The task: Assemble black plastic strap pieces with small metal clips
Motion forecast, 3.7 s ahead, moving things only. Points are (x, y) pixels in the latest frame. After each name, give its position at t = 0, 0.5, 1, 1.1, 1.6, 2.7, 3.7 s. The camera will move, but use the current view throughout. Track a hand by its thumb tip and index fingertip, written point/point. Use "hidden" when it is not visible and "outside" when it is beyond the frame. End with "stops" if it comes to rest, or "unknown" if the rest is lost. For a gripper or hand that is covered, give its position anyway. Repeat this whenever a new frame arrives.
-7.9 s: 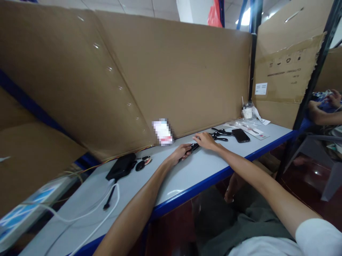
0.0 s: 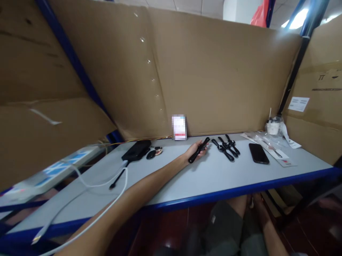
black strap watch: (199, 149) (200, 148) (206, 151) (206, 146) (204, 140) (204, 139) (206, 138)
left hand: (203, 140)/(209, 143) (201, 142)/(206, 143) (206, 145)/(209, 145) (206, 144)/(209, 148) (203, 144)/(201, 147) (204, 143)/(203, 147) (204, 144)/(203, 144)

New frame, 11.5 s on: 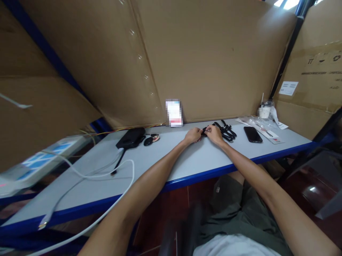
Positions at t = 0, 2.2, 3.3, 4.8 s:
black strap watch: (224, 133) (224, 133) (214, 130) (209, 127)
right hand: (206, 132)/(205, 131) (208, 134)/(204, 134) (214, 132)/(217, 131) (204, 131)/(208, 129)

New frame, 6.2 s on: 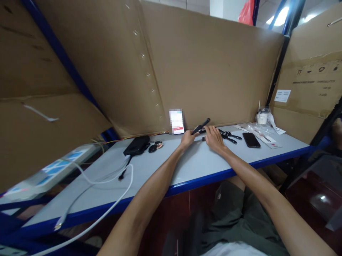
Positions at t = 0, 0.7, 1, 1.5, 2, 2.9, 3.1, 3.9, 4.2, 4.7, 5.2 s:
black strap watch: (200, 128) (205, 133) (205, 136) (204, 139) stops
left hand: (198, 134)/(197, 137) (202, 137)/(202, 139) stops
right hand: (205, 136)/(202, 130) (205, 137)/(208, 139) (206, 138)/(207, 141) (209, 140)/(205, 140) (209, 139)/(206, 139) (210, 139)/(206, 139) (209, 140)/(204, 140) (209, 140)/(209, 139) (206, 139)/(205, 139) stops

